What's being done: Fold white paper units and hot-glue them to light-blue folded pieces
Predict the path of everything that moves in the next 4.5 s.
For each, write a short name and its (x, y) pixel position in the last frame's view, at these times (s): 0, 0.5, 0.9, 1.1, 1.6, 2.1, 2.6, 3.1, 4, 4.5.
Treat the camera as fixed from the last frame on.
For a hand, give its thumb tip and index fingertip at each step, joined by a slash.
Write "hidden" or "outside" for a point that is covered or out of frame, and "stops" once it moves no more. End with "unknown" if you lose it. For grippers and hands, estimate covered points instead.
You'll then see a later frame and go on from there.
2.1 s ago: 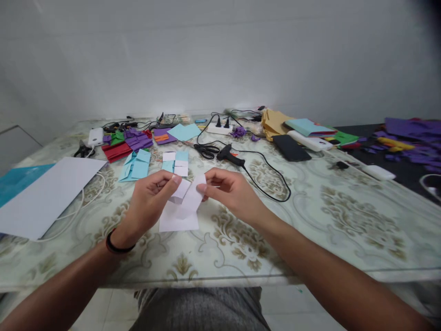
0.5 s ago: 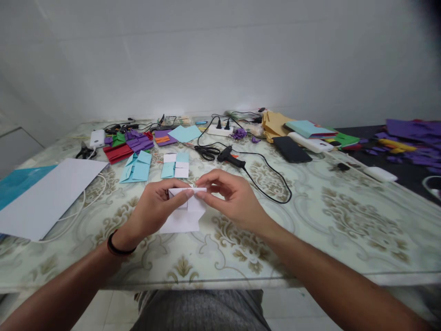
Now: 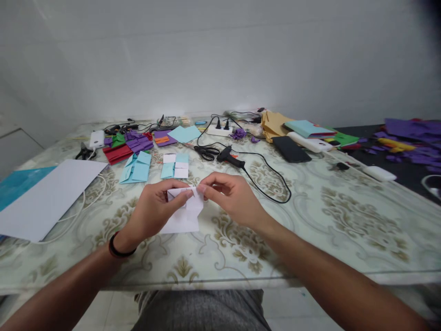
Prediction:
white folded paper unit: (187, 200) (188, 202) (187, 205) (186, 204) (189, 204) (189, 207) (188, 208) (188, 208) (191, 210) (192, 213)
left hand: (192, 192)/(191, 192) (193, 192)/(193, 195) (193, 196)/(194, 199) (192, 193)/(193, 197) (191, 190)/(193, 201) (191, 192)/(190, 205) (198, 197)/(195, 203) (193, 195)/(192, 204) (194, 198)/(195, 206) (196, 201)/(196, 206)
right hand: (197, 187)/(198, 193) (196, 189)/(197, 195) (198, 196)/(198, 198) (199, 195)/(200, 196) (196, 193)/(193, 187) (194, 197)/(192, 192) (194, 196)/(193, 194) (193, 197)/(193, 194) (197, 197)/(198, 199) (198, 199)/(198, 201)

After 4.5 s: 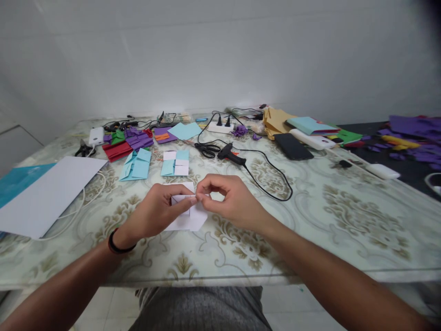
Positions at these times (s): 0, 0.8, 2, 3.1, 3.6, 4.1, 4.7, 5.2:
white folded paper unit: (192, 211) (186, 198) (188, 188) (191, 195) (191, 196) (193, 203) (188, 194) (195, 203)
left hand: (196, 198)/(196, 204) (189, 189)/(189, 196) (190, 196)/(195, 188) (195, 193)/(191, 196) (195, 192)/(191, 198) (196, 197)/(191, 205) (193, 191)/(189, 198) (197, 202)/(193, 211)
right hand: (199, 197)/(198, 199) (199, 192)/(191, 188) (194, 196)/(204, 181) (193, 193)/(201, 192) (195, 189)/(201, 193) (196, 189)/(201, 197) stops

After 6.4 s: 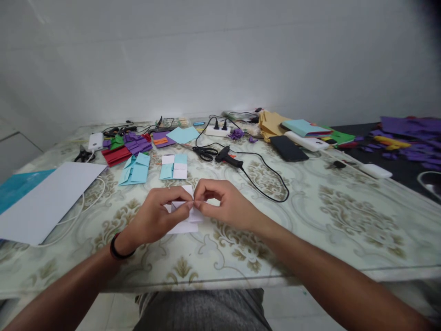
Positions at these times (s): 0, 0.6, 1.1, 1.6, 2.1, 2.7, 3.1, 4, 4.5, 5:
white folded paper unit: (192, 211) (189, 209) (183, 196) (184, 192) (184, 192) (181, 186) (185, 191) (180, 192) (177, 189) (158, 110)
black hot glue gun: (228, 157) (228, 157) (228, 157) (228, 157) (228, 157) (228, 157) (228, 157) (223, 156) (244, 117) hidden
left hand: (190, 203)/(192, 209) (191, 199)/(190, 205) (182, 185)/(181, 193) (195, 199)/(189, 196) (194, 204)/(187, 194) (189, 199)/(183, 182) (192, 204)/(188, 184) (178, 179)/(180, 185) (179, 168)/(176, 179) (149, 64)/(149, 102)
right hand: (195, 205)/(199, 208) (201, 206)/(205, 206) (191, 210)/(200, 206) (193, 203)/(205, 207) (199, 206)/(206, 205) (205, 196)/(207, 194) (195, 204)/(204, 204) (228, 159)/(230, 154) (238, 127)/(240, 129) (261, 46)/(273, 64)

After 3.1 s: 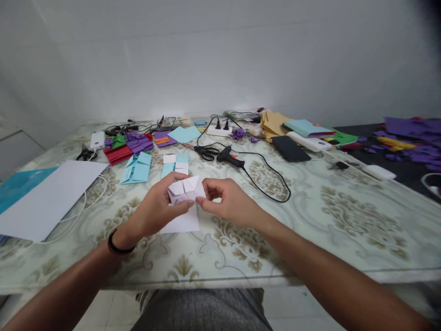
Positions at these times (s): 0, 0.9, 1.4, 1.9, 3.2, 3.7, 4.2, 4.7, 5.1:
white folded paper unit: (186, 190) (181, 191) (179, 188) (161, 109) (148, 113) (149, 113) (146, 111) (140, 106) (138, 104)
black hot glue gun: (229, 157) (224, 156) (246, 117) hidden hidden hidden hidden hidden hidden
left hand: (193, 203)/(189, 183) (180, 178)/(182, 184) (181, 167)/(177, 178) (153, 63)/(153, 101) (142, 62)/(140, 108) (139, 65)/(139, 108) (138, 59)/(139, 106) (127, 61)/(127, 103) (123, 58)/(120, 100)
right hand: (196, 203)/(205, 204) (229, 159)/(231, 154) (239, 126)/(242, 129) (266, 45)/(277, 63) (216, 94)/(252, 103) (216, 94)/(254, 103) (219, 95)/(261, 103) (221, 93)/(257, 106) (223, 91)/(257, 105)

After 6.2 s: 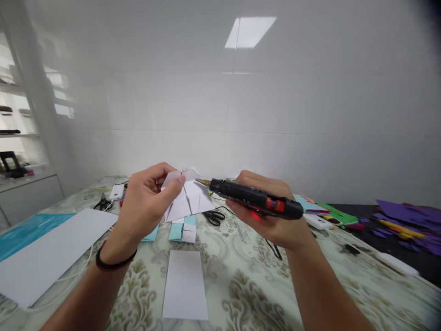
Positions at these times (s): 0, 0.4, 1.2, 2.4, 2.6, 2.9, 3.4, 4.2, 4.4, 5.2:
white folded paper unit: (187, 195) (190, 196) (190, 197) (182, 190) (182, 190) (181, 188) (185, 190) (193, 194) (195, 195) (199, 200)
black hot glue gun: (254, 198) (247, 200) (252, 199) (249, 195) (242, 196) (244, 183) (231, 209) (230, 223) stops
left hand: (183, 177)/(179, 190) (185, 177)/(182, 192) (184, 179)/(180, 194) (179, 175)/(176, 188) (180, 176)/(176, 188) (180, 175)/(175, 186) (188, 178)/(183, 189) (191, 178)/(189, 187) (194, 180)/(191, 188) (195, 185)/(197, 182)
right hand: (227, 202)/(238, 207) (223, 205)/(238, 213) (226, 201)/(247, 211) (223, 201)/(236, 207) (219, 202)/(232, 206) (224, 188)/(233, 192) (223, 209)/(220, 203) (220, 188)/(213, 178) (220, 191)/(213, 180) (220, 193)/(214, 184)

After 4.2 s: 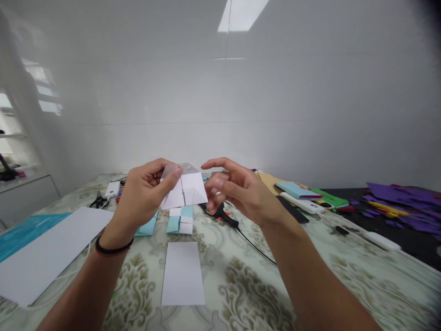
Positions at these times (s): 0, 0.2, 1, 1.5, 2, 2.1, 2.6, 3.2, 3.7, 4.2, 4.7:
white folded paper unit: (184, 187) (186, 188) (189, 192) (188, 196) (186, 196) (187, 196) (189, 192) (191, 194) (190, 191) (189, 185) (183, 179)
left hand: (181, 171)/(179, 180) (184, 173)/(182, 181) (184, 178)/(187, 174) (187, 178)/(190, 181) (190, 179)/(195, 182) (193, 182)/(195, 182) (197, 184)/(196, 181) (196, 186)/(194, 193) (195, 183)/(194, 191) (193, 182)/(187, 195) (186, 176)/(183, 185)
right hand: (210, 180)/(203, 170) (210, 183)/(202, 171) (209, 184)/(204, 176) (208, 186)/(206, 183) (201, 189)/(201, 190) (199, 189)/(201, 191) (199, 184)/(202, 191) (200, 186)/(202, 195) (196, 189)/(199, 196) (199, 184)/(202, 197) (201, 193)/(205, 198)

